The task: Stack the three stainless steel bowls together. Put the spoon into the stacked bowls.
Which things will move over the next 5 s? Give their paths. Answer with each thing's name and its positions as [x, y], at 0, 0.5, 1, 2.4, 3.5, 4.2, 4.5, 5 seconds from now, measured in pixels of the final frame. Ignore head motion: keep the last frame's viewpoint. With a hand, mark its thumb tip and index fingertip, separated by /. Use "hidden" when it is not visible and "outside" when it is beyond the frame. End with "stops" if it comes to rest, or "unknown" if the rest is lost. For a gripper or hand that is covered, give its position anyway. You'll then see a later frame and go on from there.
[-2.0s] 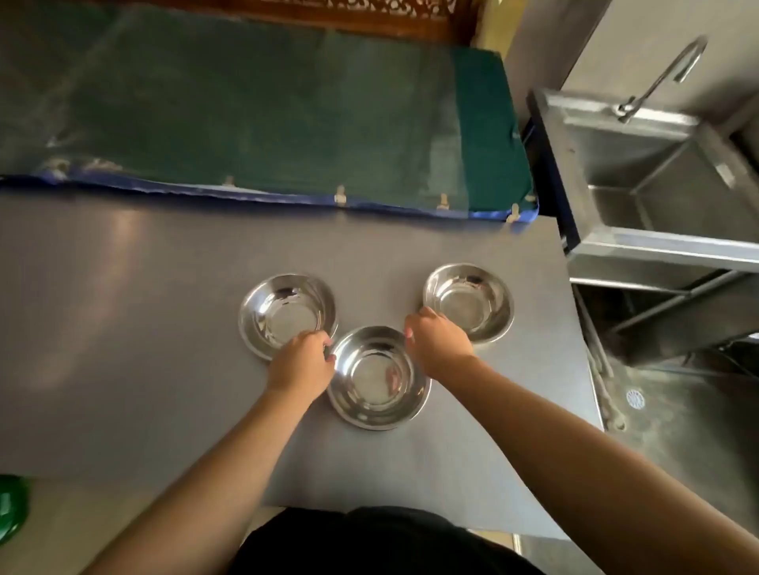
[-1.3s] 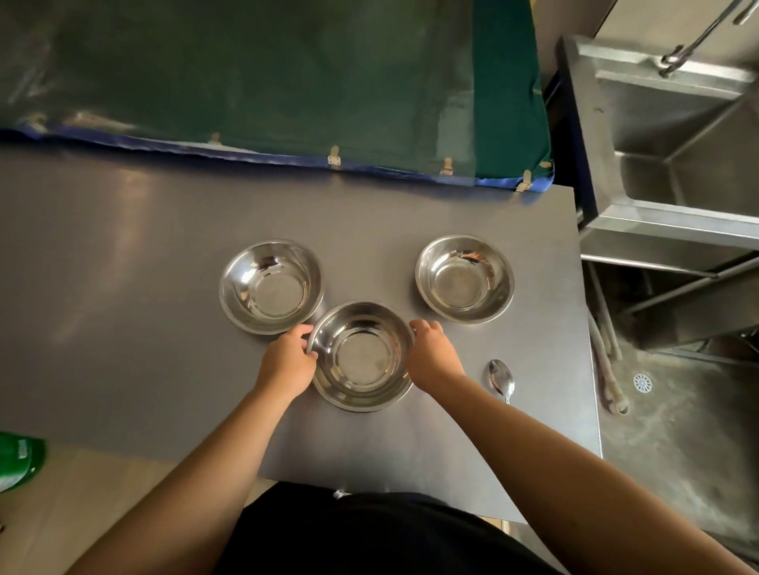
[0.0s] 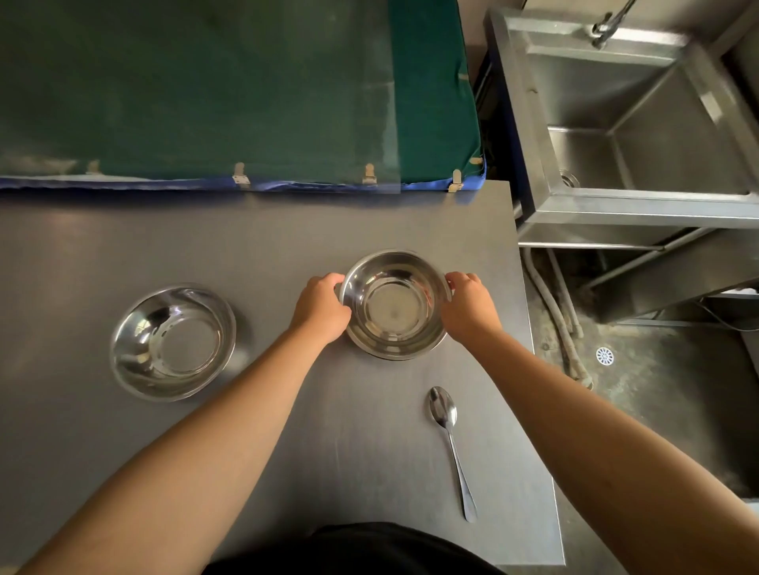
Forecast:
stainless steel bowl: [395, 303] [393, 313] [357, 342] [273, 388] [248, 406] hidden hidden hidden
stainless steel bowl: [395, 308] [393, 315] [357, 345] [267, 394] hidden hidden hidden hidden
stainless steel bowl: [173, 343] [173, 343] [173, 343] [152, 336] [233, 398] [285, 385] [319, 375] [346, 377]
left hand: [339, 309]/[345, 280] [337, 316]/[346, 291] [305, 342]/[306, 316] [125, 380]/[124, 379] [167, 423]/[165, 415] [224, 409]/[221, 373] [268, 405]/[260, 362] [295, 393]/[292, 352]
right hand: [448, 295]/[447, 280] [447, 307]/[443, 294] [409, 329]/[410, 314] [320, 376]/[323, 352] [312, 397]/[310, 377] [333, 395]/[336, 365] [371, 391]/[371, 362] [437, 422]/[462, 404]

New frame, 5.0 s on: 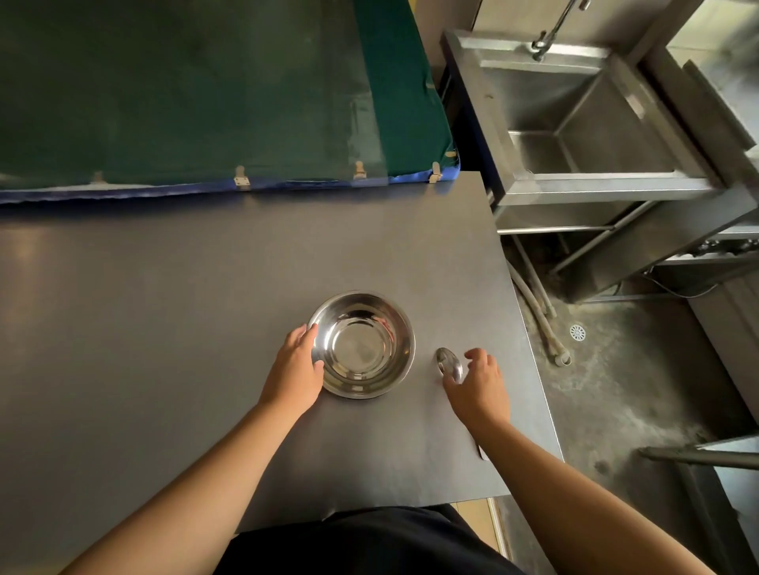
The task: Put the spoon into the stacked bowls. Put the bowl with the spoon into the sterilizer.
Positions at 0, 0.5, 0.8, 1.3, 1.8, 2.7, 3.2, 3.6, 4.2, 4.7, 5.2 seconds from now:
stainless steel bowl: [361, 345] [364, 345] [364, 346] [363, 348] [362, 349] [366, 348] [364, 349] [370, 355] [548, 379] outside outside
metal spoon: [458, 385] [456, 390] [453, 371] [385, 349] [372, 356] [380, 357] [381, 358] [386, 371] [589, 457] outside hidden
left hand: [318, 360]/[310, 325] [324, 366]/[314, 328] [326, 369]/[313, 331] [329, 370]/[313, 333] [330, 371]/[313, 337] [335, 351]/[320, 336] [305, 347]/[315, 344] [314, 341]/[328, 325] [487, 346]/[505, 323] outside outside
right hand: [447, 374]/[466, 358] [461, 397]/[455, 398] [455, 372]/[455, 374] [395, 352]/[391, 350] [386, 355]/[384, 355] [417, 350]/[416, 326] [413, 358]/[413, 338] [426, 376]/[425, 351] [617, 451]/[635, 411] outside unknown

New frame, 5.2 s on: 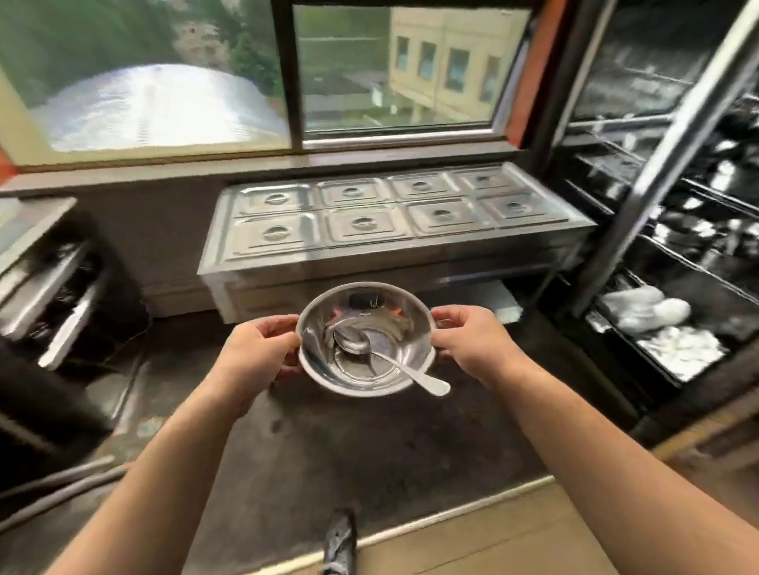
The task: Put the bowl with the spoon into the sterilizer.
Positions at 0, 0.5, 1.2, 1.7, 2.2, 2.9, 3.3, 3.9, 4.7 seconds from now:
stainless steel bowl: [366, 339] [516, 246] [659, 212] [733, 197] outside outside outside stops
metal spoon: [387, 358] [524, 266] [663, 229] [736, 213] outside outside outside outside outside
left hand: [299, 343]/[313, 326] [470, 232]/[484, 224] [623, 193]/[634, 189] [697, 181]/[710, 175] outside outside outside outside [744, 217]/outside
right hand: [424, 340]/[421, 318] [565, 278]/[562, 258] [701, 238]/[706, 227] outside outside outside outside outside outside

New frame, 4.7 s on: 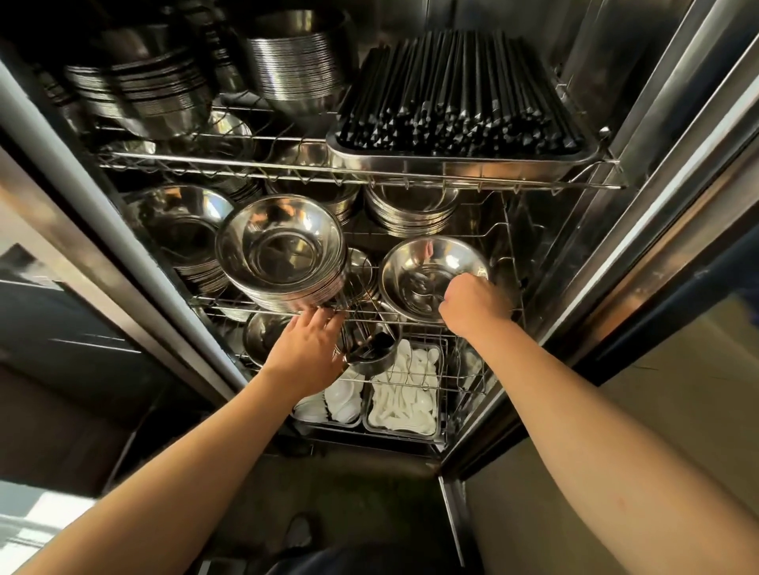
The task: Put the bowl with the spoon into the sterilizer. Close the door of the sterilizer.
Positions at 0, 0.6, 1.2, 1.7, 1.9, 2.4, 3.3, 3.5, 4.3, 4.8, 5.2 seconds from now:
stainless steel bowl: [433, 277] [433, 277] [433, 277] [433, 277] [433, 277] [433, 277] [432, 281] [432, 279] [405, 279] stops
metal spoon: [441, 299] [394, 370] [374, 359] hidden hidden hidden hidden hidden hidden hidden hidden
left hand: [345, 352]/[340, 305] [330, 364]/[334, 307] [323, 360]/[335, 307] [325, 361]/[337, 304] [331, 360]/[337, 303] [350, 350]/[338, 312] [424, 321]/[397, 259] [421, 320]/[393, 261] [393, 317]/[374, 270] [388, 317]/[370, 270] [427, 366]/[414, 316]
right hand: [453, 303]/[452, 311] [402, 385]/[399, 398] [378, 365]/[373, 364] [364, 367]/[365, 361] [360, 372]/[366, 366] [369, 365]/[377, 352] [427, 330]/[483, 262] [429, 331]/[486, 268] [406, 327]/[458, 270] [424, 324]/[446, 273] [483, 359]/[501, 307]

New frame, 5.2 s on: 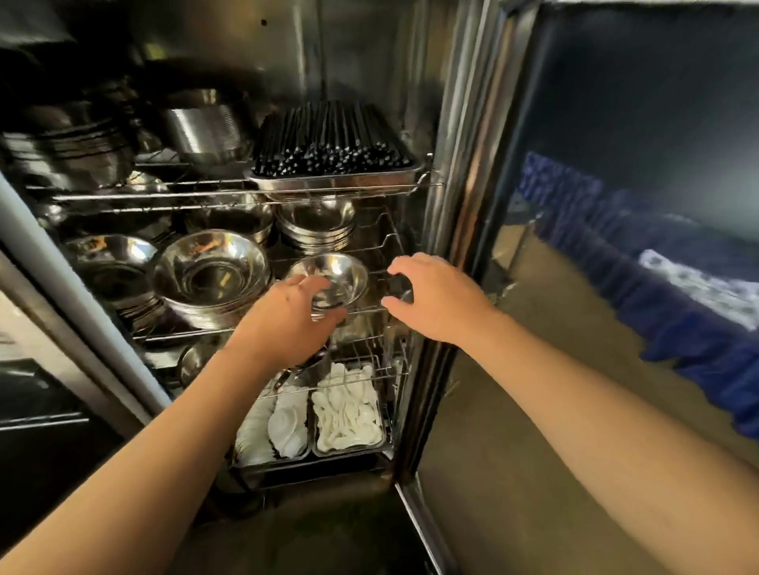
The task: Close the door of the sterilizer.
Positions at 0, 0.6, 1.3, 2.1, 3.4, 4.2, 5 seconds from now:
glass sterilizer door with metal frame: [617, 296] [617, 296] [541, 346] [428, 428] [339, 290] [323, 240] [347, 243]
left hand: [345, 310]/[331, 284] outside unknown

